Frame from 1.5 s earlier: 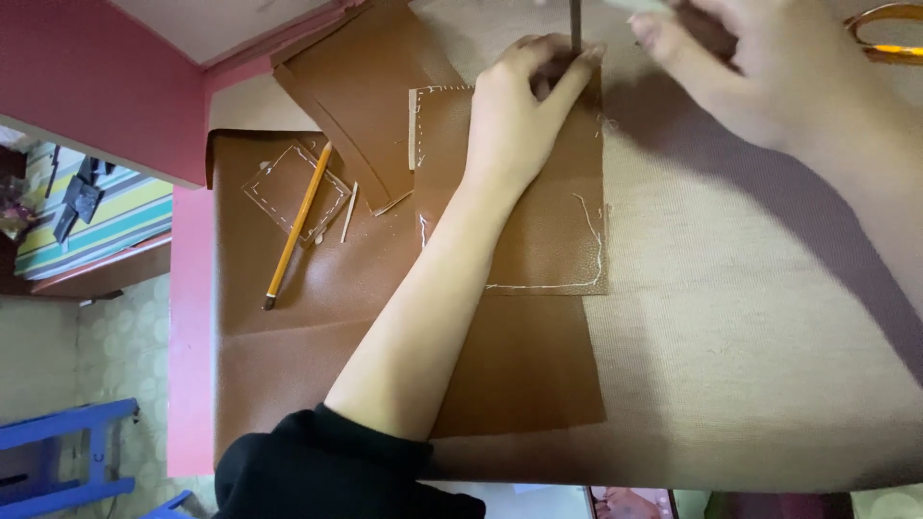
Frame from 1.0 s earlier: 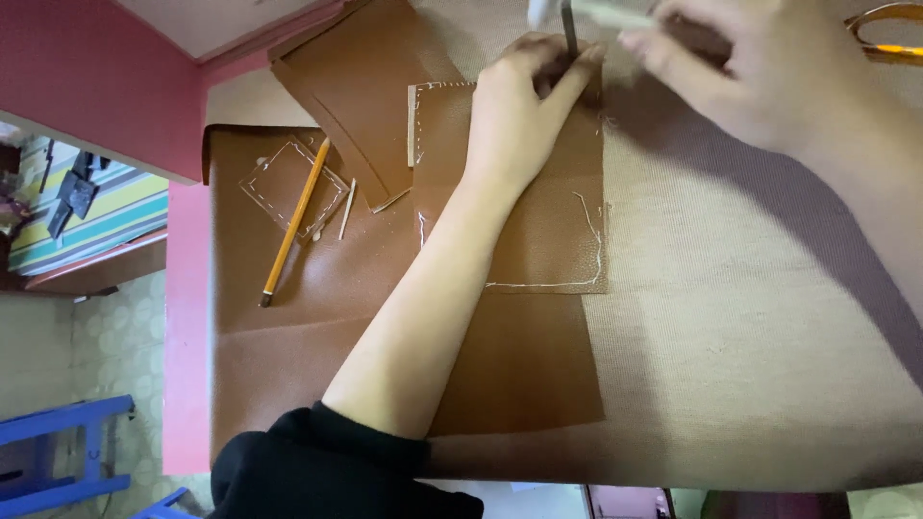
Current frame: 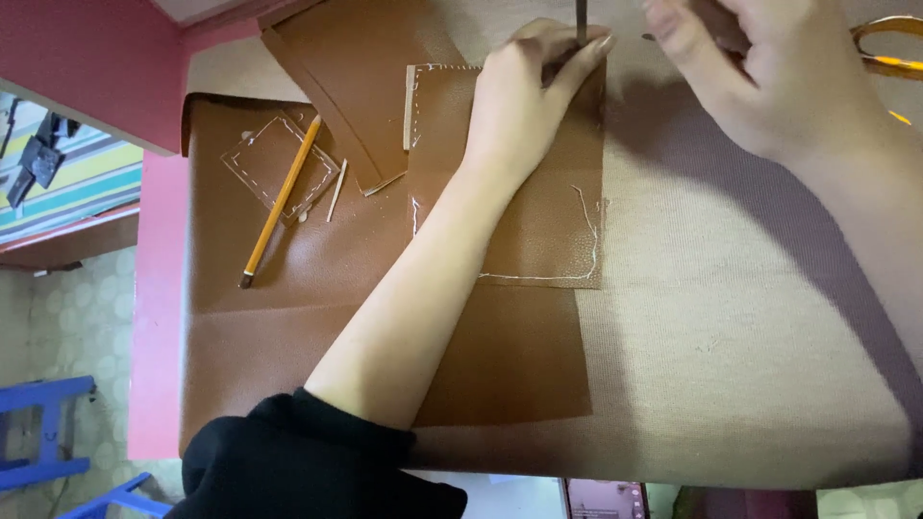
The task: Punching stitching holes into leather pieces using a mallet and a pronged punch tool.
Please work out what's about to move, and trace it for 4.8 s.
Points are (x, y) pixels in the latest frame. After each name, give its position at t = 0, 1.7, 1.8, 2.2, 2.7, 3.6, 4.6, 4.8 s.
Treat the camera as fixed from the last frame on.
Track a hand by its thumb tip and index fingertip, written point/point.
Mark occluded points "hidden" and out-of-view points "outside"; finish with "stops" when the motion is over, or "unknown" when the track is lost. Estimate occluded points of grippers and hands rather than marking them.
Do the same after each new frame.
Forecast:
right hand: (654, 11)/(712, 47) (628, 58)/(623, 47) (627, 58)/(620, 47) (634, 55)/(633, 54) (631, 55)/(625, 46) (631, 53)/(618, 39) (655, 10)/(702, 43) outside/(704, 34)

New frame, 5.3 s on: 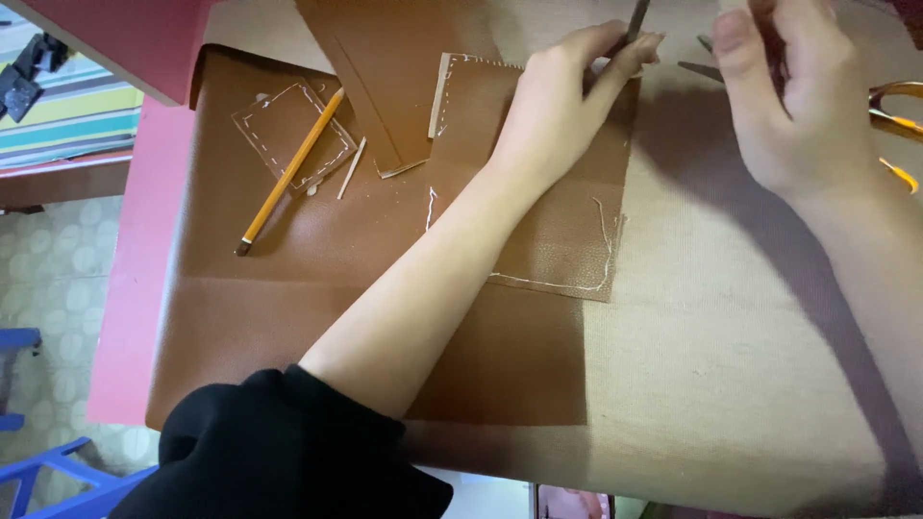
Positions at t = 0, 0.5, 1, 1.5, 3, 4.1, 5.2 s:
white mallet: (733, 6) outside (681, 1) (677, 13) (697, 24) (707, 21) hidden
left hand: (654, 42)/(639, 72) (660, 38)/(625, 78) (659, 45)/(652, 61) (658, 47)/(641, 73) (657, 33)/(673, 26) (657, 32)/(677, 24) (661, 37)/(680, 23)
right hand: (715, 22)/(725, 54) (725, 29)/(730, 56) (709, 37)/(741, 85) (698, 47)/(737, 89) (709, 39)/(736, 89) (711, 31)/(738, 87) (721, 25)/(752, 86)

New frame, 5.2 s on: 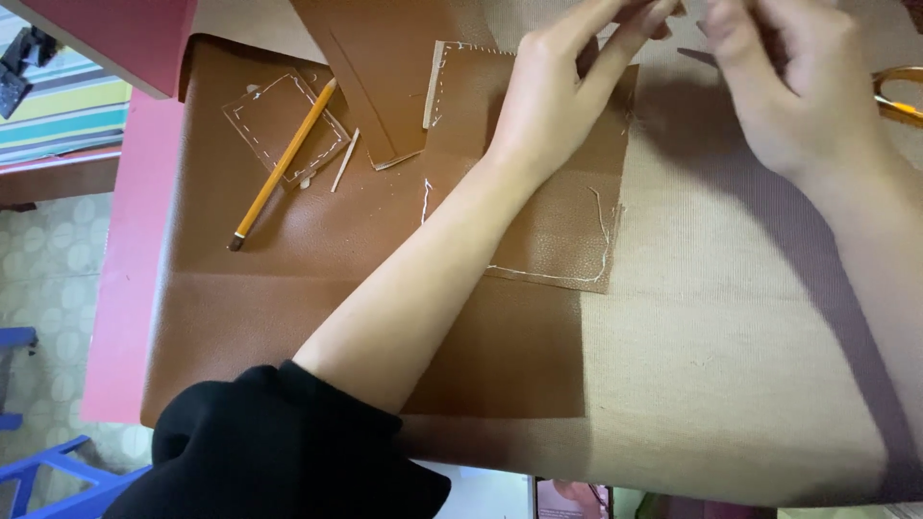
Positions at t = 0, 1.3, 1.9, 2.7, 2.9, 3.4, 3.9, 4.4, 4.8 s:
right hand: (718, 8)/(749, 71) (717, 11)/(756, 84) (725, 6)/(766, 84) (710, 17)/(732, 86) (713, 15)/(756, 91) (710, 13)/(736, 86) (715, 11)/(750, 81) stops

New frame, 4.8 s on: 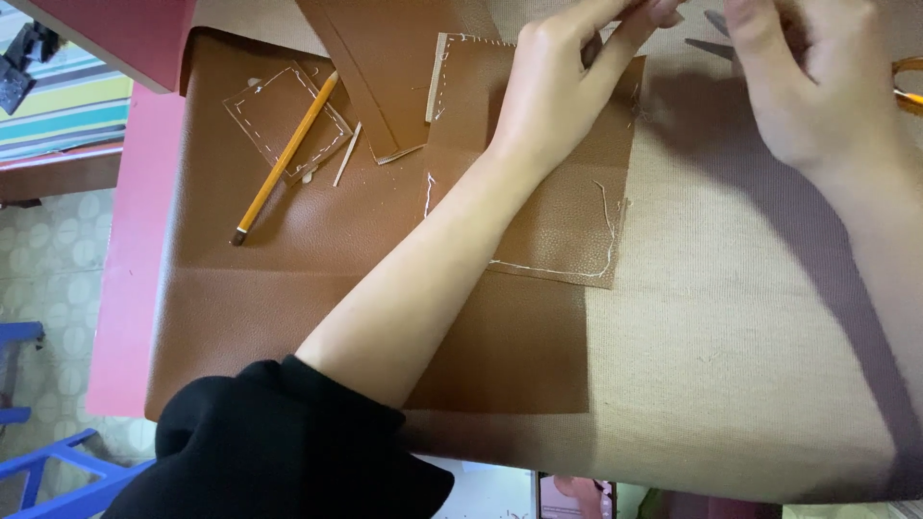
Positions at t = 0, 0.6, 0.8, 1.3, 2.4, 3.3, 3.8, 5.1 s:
left hand: (661, 11)/(678, 10) (654, 14)/(671, 24) (652, 13)/(671, 22) (654, 15)/(668, 28) (654, 14)/(672, 24) (665, 16)/(678, 16) (665, 15)/(681, 9) (642, 17)/(661, 19)
right hand: outside/(762, 66) (714, 5)/(731, 59) (720, 1)/(759, 70) outside/(762, 61) outside/(756, 52) outside/(731, 47) outside/(730, 26) (711, 19)/outside

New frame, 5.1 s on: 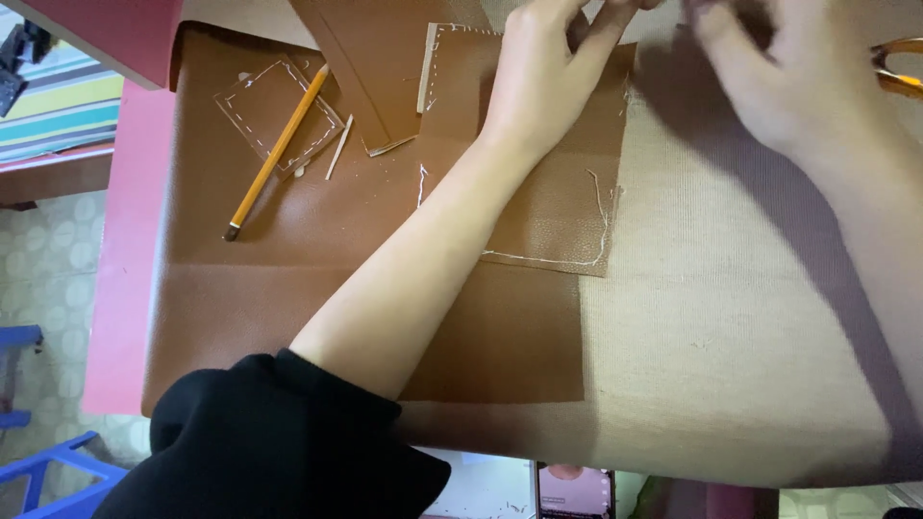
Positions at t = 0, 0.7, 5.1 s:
left hand: (630, 2)/(649, 3) outside/(645, 9) (621, 2)/(624, 13)
right hand: (700, 3)/outside outside/(759, 23) unknown

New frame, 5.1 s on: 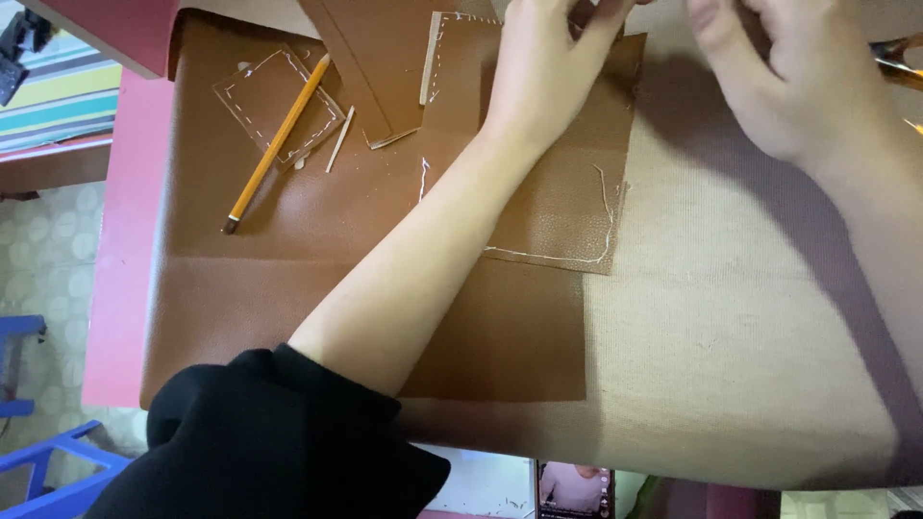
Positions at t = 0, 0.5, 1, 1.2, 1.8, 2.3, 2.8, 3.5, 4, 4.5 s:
left hand: outside/(632, 1) outside/(650, 1) outside outside outside outside/(631, 1) outside outside/(612, 6) outside/(620, 3) outside

